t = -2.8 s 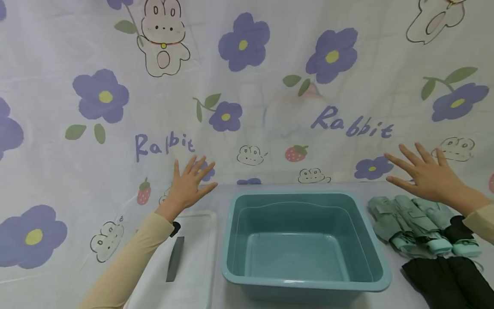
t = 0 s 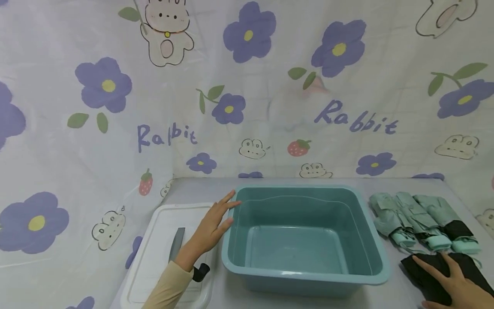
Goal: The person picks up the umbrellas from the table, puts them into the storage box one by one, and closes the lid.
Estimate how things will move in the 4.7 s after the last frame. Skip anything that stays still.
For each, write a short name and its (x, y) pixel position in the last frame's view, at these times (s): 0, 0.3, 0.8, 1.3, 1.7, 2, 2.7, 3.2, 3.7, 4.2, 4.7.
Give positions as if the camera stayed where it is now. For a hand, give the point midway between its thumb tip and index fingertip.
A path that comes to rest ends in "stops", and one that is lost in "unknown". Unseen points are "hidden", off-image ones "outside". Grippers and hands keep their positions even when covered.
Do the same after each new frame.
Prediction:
black folded umbrella: (431, 281) (431, 281) (429, 280) (427, 272) (425, 258) (420, 246) (394, 224) (372, 219) (358, 219) (337, 215) (316, 214)
right hand: (404, 266) (404, 269) (406, 265) (399, 242) (395, 223) (390, 211) (368, 193) (348, 191) (333, 190) (316, 189) (299, 190)

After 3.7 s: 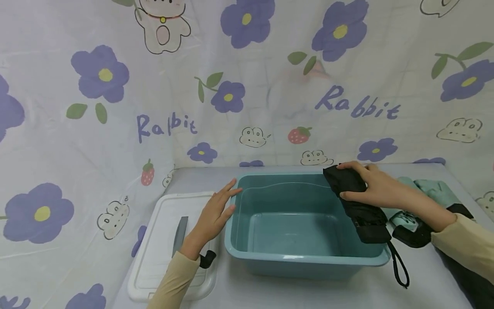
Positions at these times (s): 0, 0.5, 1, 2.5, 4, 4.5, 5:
black folded umbrella: (358, 204) (337, 201) (317, 200) (274, 226) (259, 230) stops
right hand: (334, 178) (316, 176) (300, 178) (262, 204) (258, 210) (259, 209) (261, 203)

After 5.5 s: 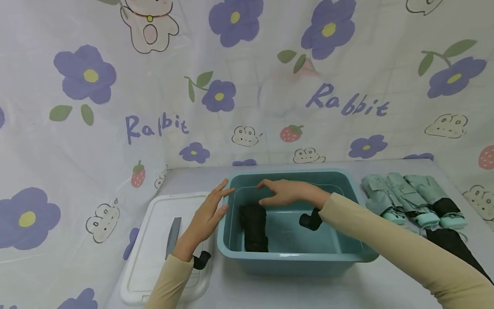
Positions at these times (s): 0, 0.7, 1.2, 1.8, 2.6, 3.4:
right hand: (261, 192) (284, 181) (309, 173) (328, 174) (361, 182) (390, 200)

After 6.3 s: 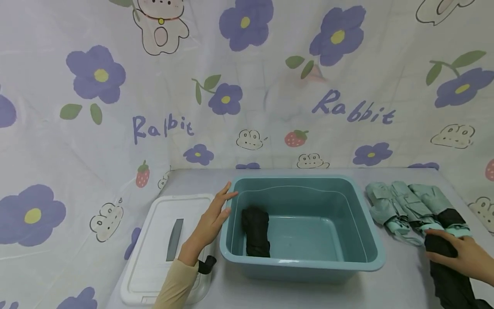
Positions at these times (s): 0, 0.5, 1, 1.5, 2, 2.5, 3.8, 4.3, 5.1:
black folded umbrella: (449, 272) (434, 255) (409, 230) (391, 214) (384, 203) (360, 200) (306, 214) (293, 223) (283, 233)
right hand: (414, 234) (400, 214) (381, 196) (366, 183) (358, 172) (339, 169) (290, 186) (278, 196) (271, 210)

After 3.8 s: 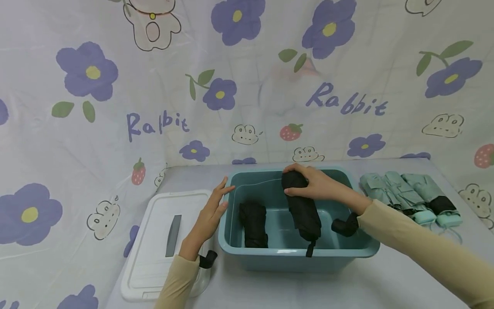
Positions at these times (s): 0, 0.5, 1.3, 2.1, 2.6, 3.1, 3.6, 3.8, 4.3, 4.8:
black folded umbrella: (302, 206) (289, 215) (280, 226) (276, 228) stops
right hand: (285, 179) (274, 189) (268, 204) (267, 207) (268, 204) (268, 194) (277, 187) (279, 183) (286, 180) (298, 172)

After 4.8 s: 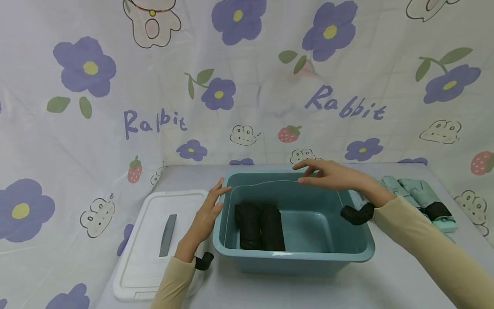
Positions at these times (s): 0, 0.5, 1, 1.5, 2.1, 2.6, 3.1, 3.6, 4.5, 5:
mint green folded umbrella: (378, 200) (378, 200) (378, 200) (378, 200) (378, 200) (376, 202) (374, 200) (371, 193) (369, 173) (364, 160)
right hand: (296, 174) (316, 167) (335, 164) (347, 169) (356, 183) (359, 189) (352, 191) (353, 182) (353, 155) (350, 141)

